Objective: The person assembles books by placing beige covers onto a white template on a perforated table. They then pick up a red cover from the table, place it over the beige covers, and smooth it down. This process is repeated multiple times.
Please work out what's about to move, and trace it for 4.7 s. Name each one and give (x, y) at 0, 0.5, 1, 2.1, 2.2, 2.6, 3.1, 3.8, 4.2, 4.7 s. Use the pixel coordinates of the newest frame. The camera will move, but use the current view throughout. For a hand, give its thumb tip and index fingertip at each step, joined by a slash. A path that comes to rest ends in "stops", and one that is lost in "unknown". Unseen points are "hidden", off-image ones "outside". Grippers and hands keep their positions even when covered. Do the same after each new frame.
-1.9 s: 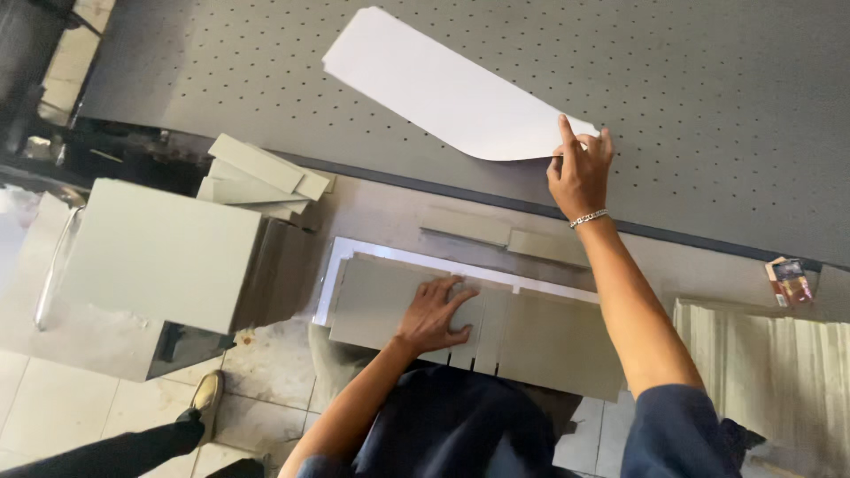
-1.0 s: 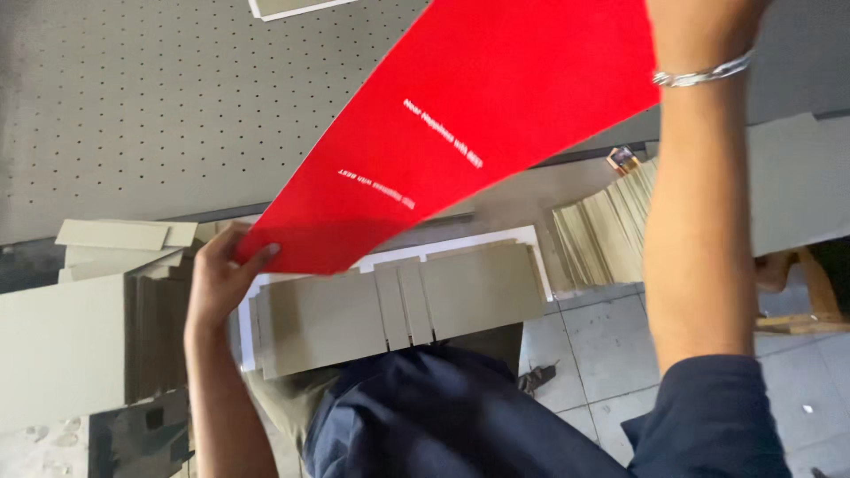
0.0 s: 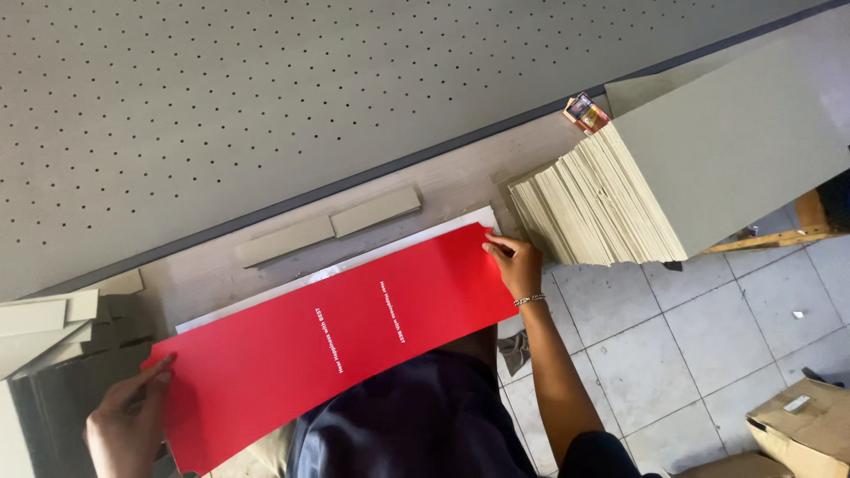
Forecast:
red cover sheet with white back: (356, 329) (361, 326) (361, 327) (374, 318) (374, 319) (370, 321) (366, 314) (363, 315) stops
left hand: (163, 377)/(164, 359) (170, 372)/(172, 354) (180, 369)/(180, 352) (210, 353)/(213, 333) (211, 351)/(214, 333) (208, 358)/(209, 338) (209, 355)/(195, 327) (270, 316)/(237, 303) (254, 319)/(224, 302) (365, 372)/(374, 340)
right hand: (484, 246)/(486, 235) (485, 243)/(487, 236) (485, 245)/(487, 237) (489, 245)/(491, 237) (491, 245)/(493, 236) (490, 243)/(491, 237) (333, 323)/(325, 280) (416, 261)/(439, 220) (356, 300)/(352, 272) (400, 352)/(367, 328)

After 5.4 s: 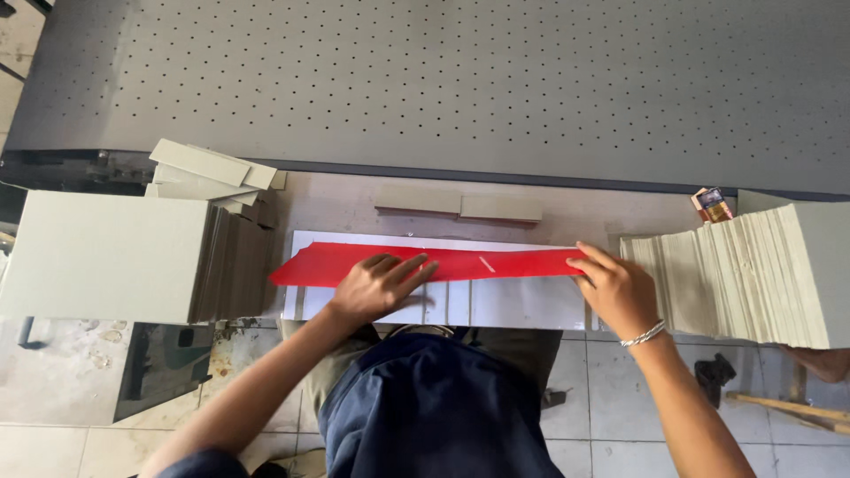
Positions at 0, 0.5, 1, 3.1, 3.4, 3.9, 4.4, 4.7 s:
red cover sheet with white back: (445, 264) (452, 234) (442, 112) (695, 82) stops
large beige cover board: hidden hidden hidden outside (657, 295) (534, 290) (525, 294) (524, 291)
left hand: (426, 298)/(432, 271) (297, 243)/(293, 212) (314, 72)/(272, 43) (385, 278)/(382, 265) (382, 304)/(378, 286) (382, 302)/(378, 284) (353, 300)/(352, 278) (172, 310)/(143, 265)
right hand: (580, 283)/(572, 274) (609, 240)/(621, 233) (580, 108)/(615, 77) outside (621, 330)/(601, 320) (517, 324)/(493, 313) (515, 328)/(489, 314) (495, 336)/(487, 312)

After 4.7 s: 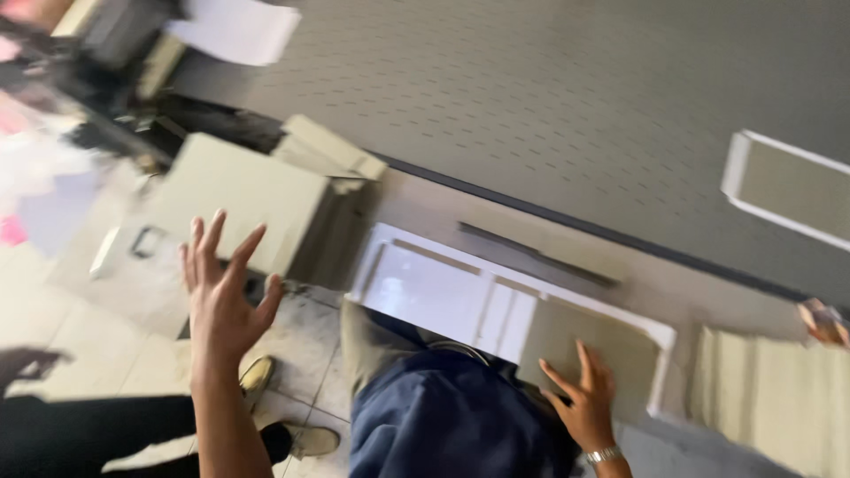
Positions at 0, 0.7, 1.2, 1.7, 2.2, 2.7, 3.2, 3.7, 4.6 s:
large beige cover board: (239, 202) (343, 261) (423, 300) (424, 300) (427, 296) (430, 305) stops
narrow beige spine strip: hidden hidden (501, 228) (501, 228) (501, 228) (510, 230) (492, 313) stops
narrow beige spine strip: hidden hidden (583, 256) (583, 256) (583, 256) (571, 252) (522, 324) stops
left hand: (275, 279)/(266, 234) (335, 308)/(353, 292) (415, 347)/(434, 334) (409, 345)/(437, 332) (462, 306)/(460, 285) (472, 225)/(486, 216) (491, 349)/(501, 312) (491, 341)/(502, 316) (496, 332)/(502, 298)
right hand: (543, 390)/(542, 363) (542, 387)/(545, 365) (541, 388)/(541, 362) (539, 388)/(541, 362) (563, 317)/(569, 305) (583, 275)/(583, 252) (511, 345)/(529, 322) (506, 340)/(521, 321) (509, 330)/(524, 296)

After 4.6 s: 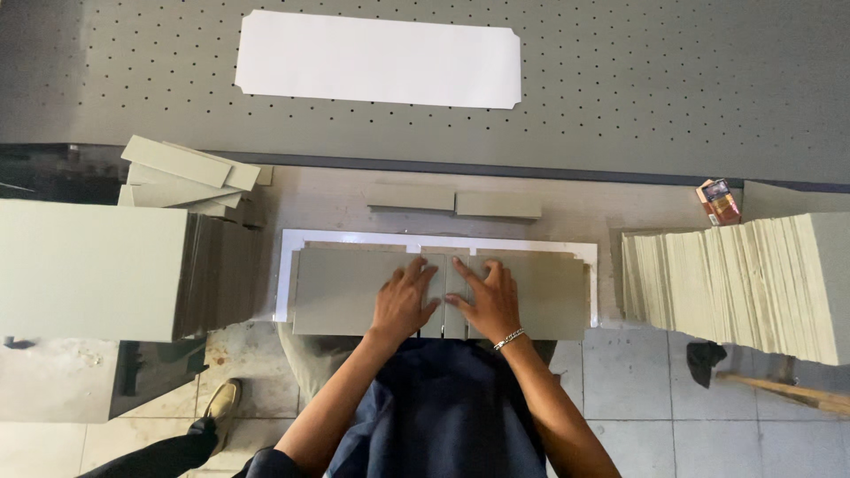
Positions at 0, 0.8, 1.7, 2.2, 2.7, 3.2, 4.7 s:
red cover sheet with white back: (379, 60) (379, 60) (427, 91) (622, 135) (582, 138) (439, 263) (421, 314)
narrow beige spine strip: (432, 292) (435, 297) (442, 329) (442, 329) (442, 329) (442, 329) hidden
narrow beige spine strip: (457, 292) (459, 311) (459, 311) (459, 311) (459, 311) (459, 311) hidden
left hand: (438, 306)/(435, 271) (434, 300)/(431, 276) (431, 185)/(372, 124) (462, 164)/(465, 86) (348, 199)/(348, 190) (254, 250)/(266, 241) (260, 283)/(270, 262)
right hand: (450, 299)/(455, 262) (558, 164)/(576, 147) (506, 108)/(501, 108) (811, 14)/outside outside (610, 223)/(602, 209) (588, 297)/(588, 276)

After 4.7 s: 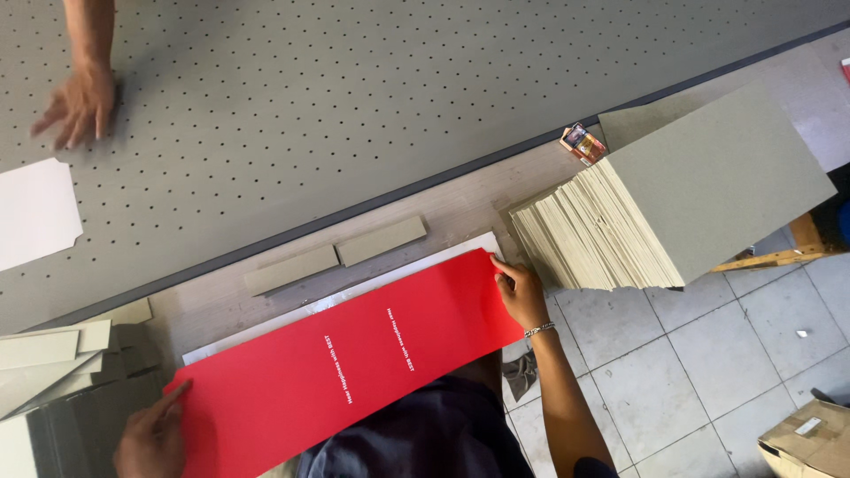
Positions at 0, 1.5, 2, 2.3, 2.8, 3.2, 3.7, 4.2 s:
red cover sheet with white back: (365, 356) (387, 341) (363, 342) (365, 339) (377, 337) (378, 341) (369, 329) (371, 336)
left hand: (175, 409)/(179, 382) (211, 390)/(217, 361) (224, 380)/(202, 360) (228, 370)/(196, 356) (308, 344)/(276, 323) (250, 360)/(215, 342) (373, 377)/(350, 338) (360, 381)/(381, 369)
right hand: (498, 275)/(492, 256) (505, 271)/(499, 255) (350, 336)/(337, 303) (385, 308)/(385, 271) (446, 274)/(461, 239) (287, 369)/(272, 334) (409, 347)/(393, 308) (407, 360)/(377, 354)

